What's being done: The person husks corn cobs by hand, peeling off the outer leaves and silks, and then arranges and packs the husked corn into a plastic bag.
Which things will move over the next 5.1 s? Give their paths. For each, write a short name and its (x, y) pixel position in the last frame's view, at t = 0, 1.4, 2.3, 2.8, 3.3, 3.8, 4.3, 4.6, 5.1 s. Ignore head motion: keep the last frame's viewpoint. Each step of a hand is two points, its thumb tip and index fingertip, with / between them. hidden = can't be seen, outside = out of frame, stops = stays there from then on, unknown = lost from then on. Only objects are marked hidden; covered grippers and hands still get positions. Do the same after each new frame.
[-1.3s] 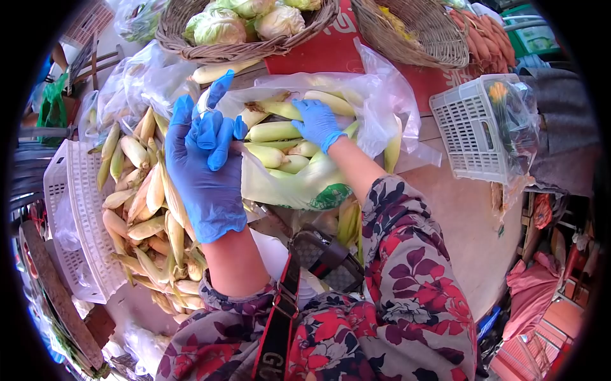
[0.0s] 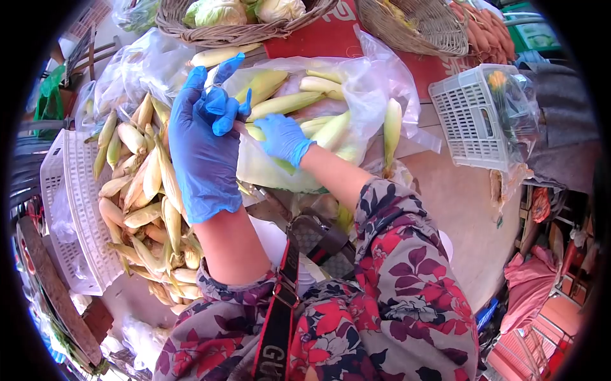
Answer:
clear plastic bag of husked corn: (305, 129) (306, 123) (322, 125) (323, 124) (312, 128) (322, 131) (323, 125) (353, 109) (335, 97)
pale green corn cob: (331, 131) (319, 136) hidden hidden (335, 153) (339, 160) (339, 160) (339, 160) hidden
left hand: (197, 71)/(234, 62) (225, 66)/(253, 67) (247, 91)/(280, 113) (243, 117)/(279, 122) (226, 145)/(255, 137) (250, 80)/(291, 94) (246, 65)/(289, 67) (283, 55)/(306, 53) (369, 160)/(362, 138)
right hand: (257, 142)/(262, 123) (324, 150)/(322, 128) (300, 131)/(297, 108) (297, 131)/(300, 121) (303, 154)/(299, 130) (341, 190)/(340, 169) (355, 142)/(361, 122) (386, 151)/(380, 140) (372, 196)/(367, 189)

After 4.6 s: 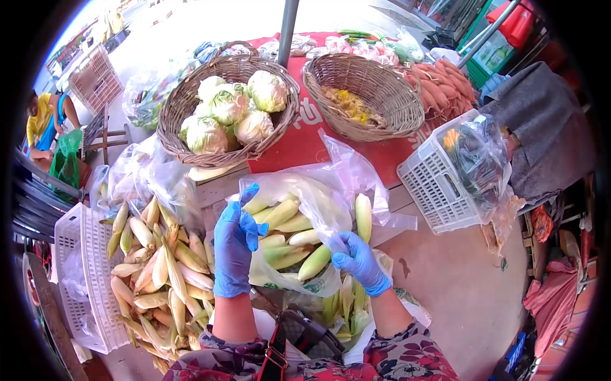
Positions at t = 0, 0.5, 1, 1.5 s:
clear plastic bag of husked corn: (294, 229) (290, 215) (284, 215) (276, 232)
left hand: (233, 203)/(254, 193) (315, 264)/(315, 245) (291, 244)/(306, 253) (229, 292)/(245, 288)
right hand: (332, 254)/(330, 244) (327, 290)/(323, 285) (301, 274)/(284, 266) (331, 268)/(319, 266)

